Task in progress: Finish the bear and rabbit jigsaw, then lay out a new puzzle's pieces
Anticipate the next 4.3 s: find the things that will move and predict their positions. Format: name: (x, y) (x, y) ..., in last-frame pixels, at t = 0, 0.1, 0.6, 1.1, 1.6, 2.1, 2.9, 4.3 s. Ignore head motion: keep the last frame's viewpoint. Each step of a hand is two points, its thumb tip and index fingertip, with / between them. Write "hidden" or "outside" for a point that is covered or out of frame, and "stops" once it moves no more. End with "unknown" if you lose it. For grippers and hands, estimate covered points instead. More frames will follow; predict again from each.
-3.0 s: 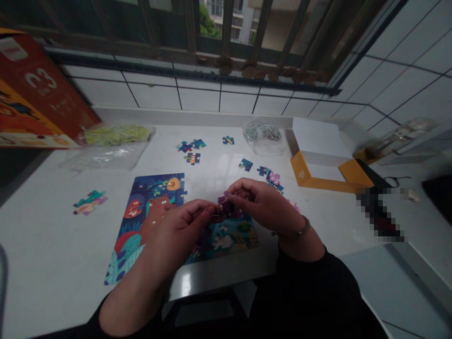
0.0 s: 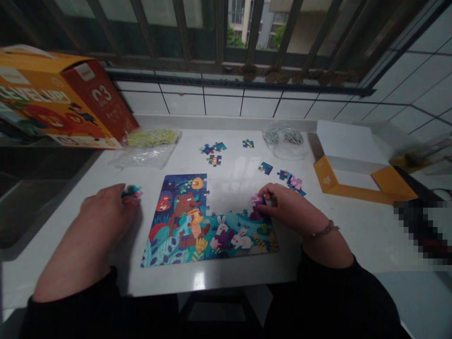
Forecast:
teal and pink jigsaw piece: hidden hidden (156, 186) (234, 197) (240, 200) (244, 204) stops
right hand: (261, 206)/(261, 200) (261, 206)/(261, 200) (261, 207)/(261, 200) (260, 192)/(257, 192) (246, 213)/(245, 191) (251, 213)/(248, 202) (253, 208)/(257, 208) (294, 190)/(294, 177)

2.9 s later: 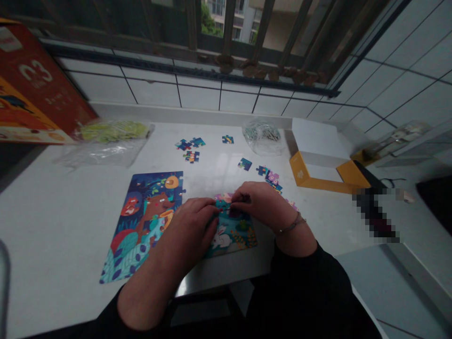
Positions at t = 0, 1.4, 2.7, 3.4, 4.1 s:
pink and navy jigsaw piece: (273, 177) (270, 179) (235, 184) (235, 190) (232, 191)
right hand: (232, 206)/(235, 206) (272, 185)/(272, 173) (236, 184)/(235, 176) (238, 189)/(236, 183) (287, 211)/(289, 203)

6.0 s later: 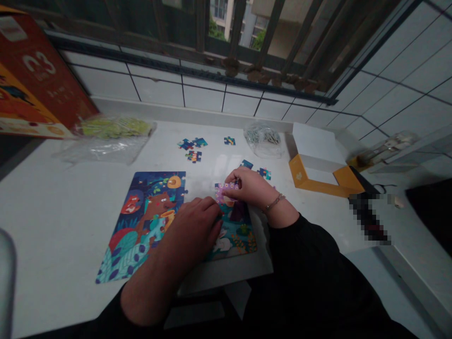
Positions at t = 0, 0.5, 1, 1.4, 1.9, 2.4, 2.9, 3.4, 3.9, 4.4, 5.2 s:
turquoise jigsaw piece: (156, 226) (156, 226) (156, 226) (156, 231) (202, 217) (224, 182) (224, 182) (224, 184) (211, 205) stops
left hand: (217, 221)/(219, 220) (193, 217)/(198, 211) (145, 243)/(149, 224) (149, 244)/(146, 231) (182, 224)/(180, 224) (203, 223)/(203, 218) (204, 243)/(205, 228) (202, 260)/(219, 235) (215, 253)/(229, 236) (217, 260)/(233, 235) (211, 260)/(225, 241)
right hand: (225, 191)/(228, 185) (226, 187)/(228, 182) (236, 172)/(238, 176) (239, 169)/(241, 173) (216, 219)/(213, 203) (229, 178)/(229, 178) (228, 177)/(228, 177) (227, 180)/(228, 180) (216, 202)/(219, 199) (220, 208)/(219, 203) (270, 158)/(265, 159)

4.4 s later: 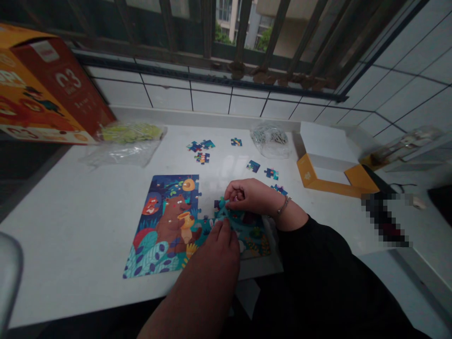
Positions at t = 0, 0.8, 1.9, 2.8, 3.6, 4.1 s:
blue corner jigsaw piece: (253, 166) (253, 166) (245, 178) stops
blue patterned edge jigsaw piece: (280, 190) (280, 190) (280, 190) (280, 190) (277, 188) (216, 168)
left hand: (226, 257)/(241, 233) (220, 256)/(233, 239) stops
right hand: (228, 207)/(227, 202) (277, 157)/(272, 159) (248, 183)/(244, 184) (269, 173)/(271, 170) (275, 196)/(276, 186) (240, 168)/(233, 169)

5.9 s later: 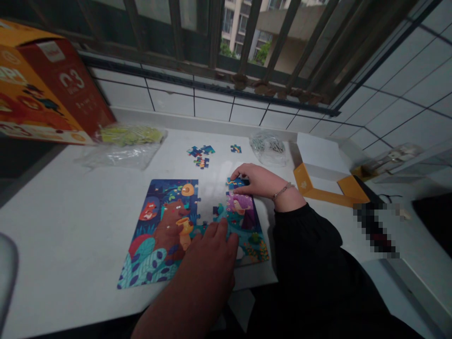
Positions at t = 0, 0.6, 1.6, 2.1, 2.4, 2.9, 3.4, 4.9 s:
blue and yellow jigsaw piece: (236, 149) (236, 149) (234, 147) (239, 154) (220, 175) (219, 184) stops
orange striped jigsaw piece: (201, 162) (201, 162) (201, 162) (201, 162) (201, 162) (201, 162) (201, 162) (222, 168)
right hand: (234, 191)/(231, 180) (233, 190)/(228, 182) (229, 156)/(230, 150) (240, 158)/(241, 152) (223, 180)/(218, 166) (220, 193)/(214, 179) (219, 191)/(219, 191) (219, 173)/(220, 165)

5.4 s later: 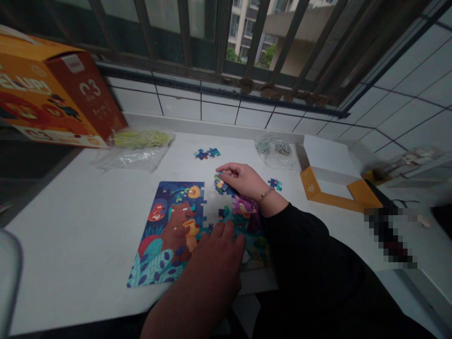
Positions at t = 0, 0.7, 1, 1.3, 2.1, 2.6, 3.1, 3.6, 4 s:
orange striped jigsaw piece: (221, 183) (213, 197) (213, 199) (212, 200) (204, 201) stops
dark blue jigsaw piece: (201, 154) (201, 154) (201, 154) (201, 154) (198, 156) (207, 166) (215, 210) (211, 205) (218, 202)
left hand: (230, 271)/(239, 252) (232, 269)/(239, 253) (230, 269)/(238, 252) (229, 272)/(239, 253) (232, 257)/(240, 245) (239, 248)/(243, 243) (239, 249)/(242, 245) stops
right hand: (219, 176)/(217, 172) (213, 197)/(209, 192) (211, 200)/(208, 193) (209, 201)/(210, 193) (205, 158)/(195, 155) (203, 162)/(207, 163) (210, 210)/(213, 204) (214, 199)/(218, 196) (219, 199)/(214, 193)

